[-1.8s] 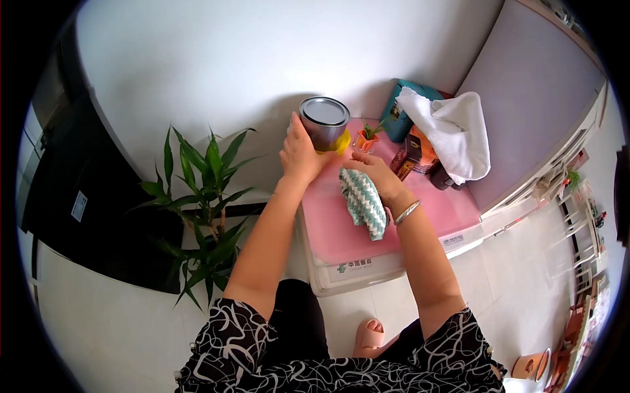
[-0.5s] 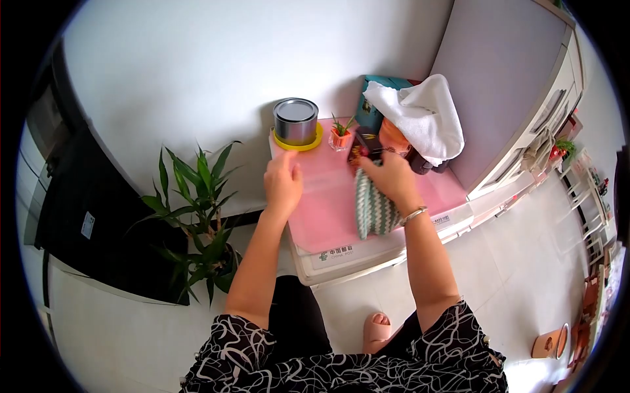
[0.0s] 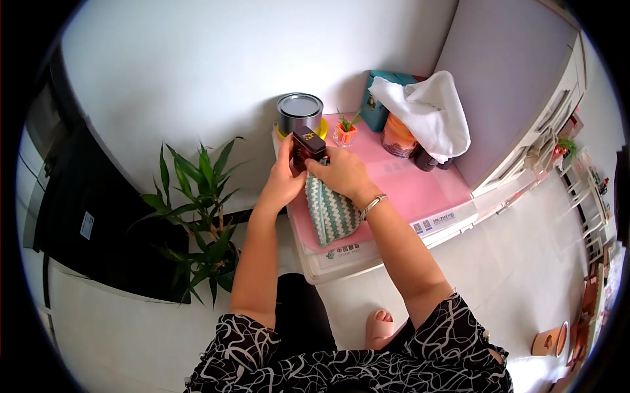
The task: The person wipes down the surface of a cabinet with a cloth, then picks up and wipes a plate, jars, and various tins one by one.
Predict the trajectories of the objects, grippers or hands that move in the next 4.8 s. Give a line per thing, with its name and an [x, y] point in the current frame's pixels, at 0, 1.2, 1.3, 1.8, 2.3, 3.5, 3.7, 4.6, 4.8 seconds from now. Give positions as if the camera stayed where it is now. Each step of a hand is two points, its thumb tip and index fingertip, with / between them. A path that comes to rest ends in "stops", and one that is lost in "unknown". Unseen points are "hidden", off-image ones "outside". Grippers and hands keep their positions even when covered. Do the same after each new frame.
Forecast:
green and white zigzag cloth: [330, 211] [359, 315] [370, 317] [413, 342] [400, 341] [419, 326] [397, 339] [398, 336] [399, 333]
small dark rectangular tin: [308, 147] [357, 226] [364, 242] [404, 306] [410, 305] [402, 311] [401, 311] [400, 313] [392, 305]
left hand: [306, 168]/[288, 133] [370, 245]/[359, 212] [380, 266]/[363, 223] [417, 329]/[401, 276] [422, 325]/[416, 291] [399, 325]/[405, 295] [397, 332]/[409, 308] [401, 333]/[399, 329] [388, 326]/[388, 318]
right hand: [310, 163]/[324, 160] [374, 278]/[380, 238] [389, 285]/[387, 249] [425, 274]/[406, 271] [403, 303]/[394, 280] [440, 288]/[414, 286] [414, 297]/[404, 299] [390, 306]/[380, 290] [407, 281]/[390, 283]

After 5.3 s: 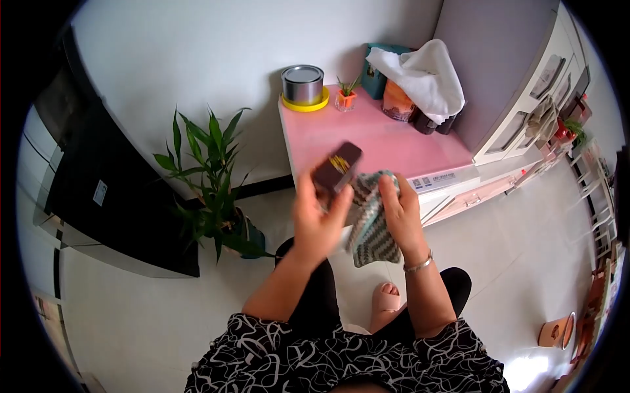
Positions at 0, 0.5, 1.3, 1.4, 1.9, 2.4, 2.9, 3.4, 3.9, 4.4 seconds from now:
green and white zigzag cloth: [372, 221] [366, 193] [453, 110] [466, 109] [453, 200] [397, 147] [441, 187] [447, 168] [439, 164] [466, 190]
small dark rectangular tin: [336, 170] [304, 101] [307, 104] [307, 102] [310, 108] stops
white towel: [424, 78] [424, 78] [440, 63] [444, 64] [396, 158] [300, 31] [313, 57] [305, 59] stops
clear jar with patterned lid: [425, 122] [425, 122] [425, 122] [425, 122] [425, 122] [425, 122] [425, 122] [425, 122] [439, 104] [468, 159]
left hand: [349, 188]/[327, 159] [313, 102]/[299, 87] [323, 112]/[296, 91] [321, 110]/[291, 88] [388, 165]/[373, 103] [276, 37]/[274, 14] [303, 73]/[301, 43] [433, 109]/[432, 93] [450, 119]/[448, 93] [489, 164]/[481, 131]
right hand: [383, 178]/[379, 182] [368, 141]/[368, 142] [482, 69]/[478, 69] [502, 64]/[497, 62] [439, 116]/[419, 98] [389, 86]/[379, 88] [433, 144]/[426, 149] [468, 132]/[482, 129] [451, 154]/[454, 155] [472, 174]/[478, 154]

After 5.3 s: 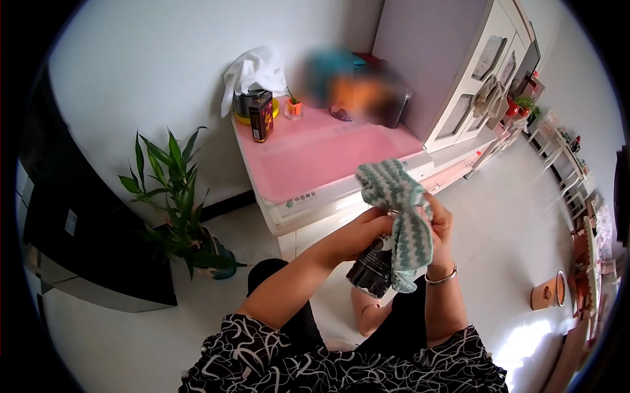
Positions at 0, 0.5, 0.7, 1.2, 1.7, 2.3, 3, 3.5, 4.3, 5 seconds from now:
green and white zigzag cloth: [402, 216] [419, 199] [429, 234] [423, 229] [403, 226] [419, 186] [433, 194] [394, 228] [373, 220] [430, 187]
clear jar with patterned lid: [377, 260] [395, 191] [425, 194] [421, 196] [396, 183] [408, 193] [409, 222] [386, 174] [271, 139] [272, 141]
left hand: [394, 224]/[405, 205] [406, 189]/[377, 157] [433, 213]/[413, 159] [429, 215]/[411, 169] [399, 186]/[382, 162] [410, 197]/[404, 192] [417, 199]/[418, 209] [403, 194]/[376, 160] [290, 141]/[261, 128] [411, 123]/[391, 103]
right hand: [413, 208]/[406, 200] [416, 206]/[416, 189] [419, 209]/[408, 200] [419, 208]/[407, 205] [414, 201]/[389, 198] [413, 201]/[420, 184] [434, 200]/[430, 191] [409, 189]/[385, 200] [389, 193]/[365, 207] [449, 180]/[429, 172]

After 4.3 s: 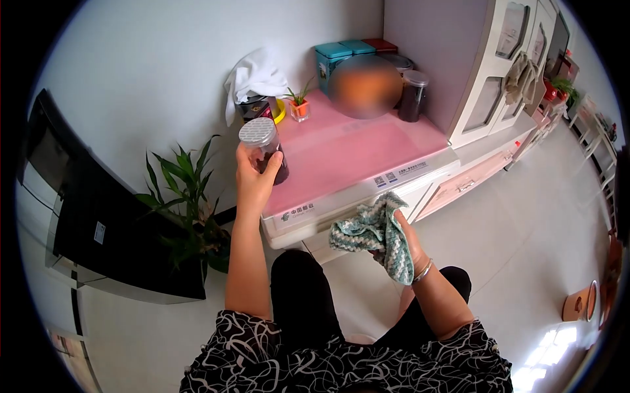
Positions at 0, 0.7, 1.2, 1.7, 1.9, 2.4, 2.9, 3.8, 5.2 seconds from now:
green and white zigzag cloth: [377, 234] [449, 195] [468, 186] [463, 221] [462, 233] [445, 226] [435, 223] [411, 248] [423, 222]
clear jar with plain lid: [412, 96] [412, 96] [416, 96] [467, 182] [464, 209] [415, 261] [409, 255] [408, 203] [409, 198]
left hand: [279, 153]/[253, 140] [427, 116]/[403, 94] [428, 104]/[400, 91] [473, 208]/[459, 170] [466, 233]/[457, 190] [427, 231]/[441, 232] [419, 231]/[424, 215] [410, 209]/[403, 196] [401, 202]/[407, 200]
right hand: [396, 203]/[369, 219] [472, 186]/[449, 175] [492, 181]/[470, 169] [478, 192]/[460, 182] [475, 199]/[454, 191] [447, 232]/[448, 215] [437, 222]/[441, 199] [418, 228]/[418, 214] [404, 240]/[429, 214]

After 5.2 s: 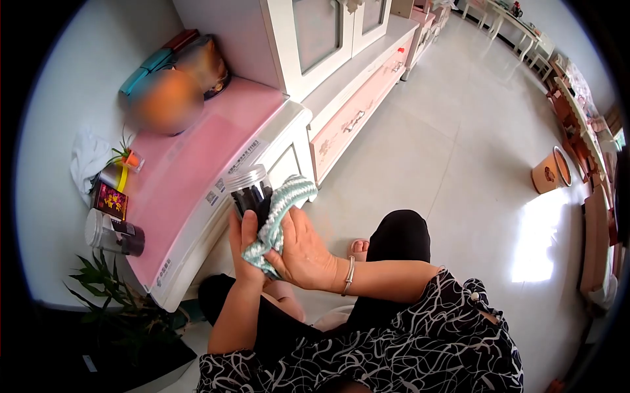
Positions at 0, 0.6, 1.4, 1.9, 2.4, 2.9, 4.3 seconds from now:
green and white zigzag cloth: [277, 218] [315, 224] [315, 244] [316, 254] [174, 232] [142, 197] [188, 110]
clear jar with plain lid: [252, 196] [306, 250] [272, 211] [271, 220] [149, 203] [114, 177] [113, 192]
left hand: [238, 211]/[254, 197] [318, 252]/[295, 212] [290, 238]/[253, 207] [294, 253]/[232, 209] [176, 221]/[122, 213] [111, 246]/[81, 258] [135, 103]/[142, 112]
right hand: [266, 250]/[279, 205] [296, 204]/[301, 198] [285, 205]/[272, 201] [264, 255]/[254, 229] [150, 251]/[144, 194] [112, 197]/[114, 159] [170, 75]/[192, 81]

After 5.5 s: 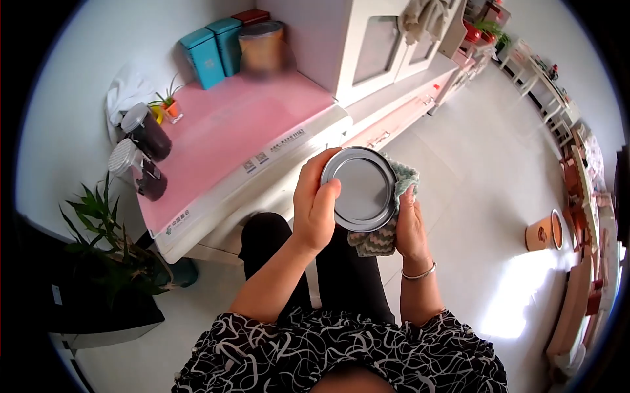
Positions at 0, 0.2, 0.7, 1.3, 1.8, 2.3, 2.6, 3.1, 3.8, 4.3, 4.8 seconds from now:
green and white zigzag cloth: [386, 224] [384, 239] [349, 209] [409, 201] [372, 216] [370, 209] [394, 231] [398, 197] [396, 187] [377, 223] [298, 236]
large orange tea can: [358, 192] [357, 208] [344, 213] [356, 214] [355, 217] [354, 217] [363, 216] [360, 211] [359, 208] [339, 192] [351, 212]
left hand: [332, 182]/[336, 155] [337, 197]/[346, 178] [333, 204]/[344, 184] [333, 206]/[344, 185] [338, 207]/[346, 186] [336, 211]/[342, 189] [344, 207]/[346, 192] [347, 200]/[346, 180] [360, 242]/[345, 176] [353, 216]/[312, 176] [356, 256]/[315, 191]
right hand: [409, 184]/[382, 181] [400, 202]/[376, 209] [344, 229]/[350, 199] [402, 197]/[400, 190] [384, 204]/[380, 192] [381, 190]/[378, 183] [385, 235]/[384, 219] [398, 198]/[386, 196] [399, 187]/[383, 185] [362, 227]/[372, 194] [365, 212]/[346, 203]

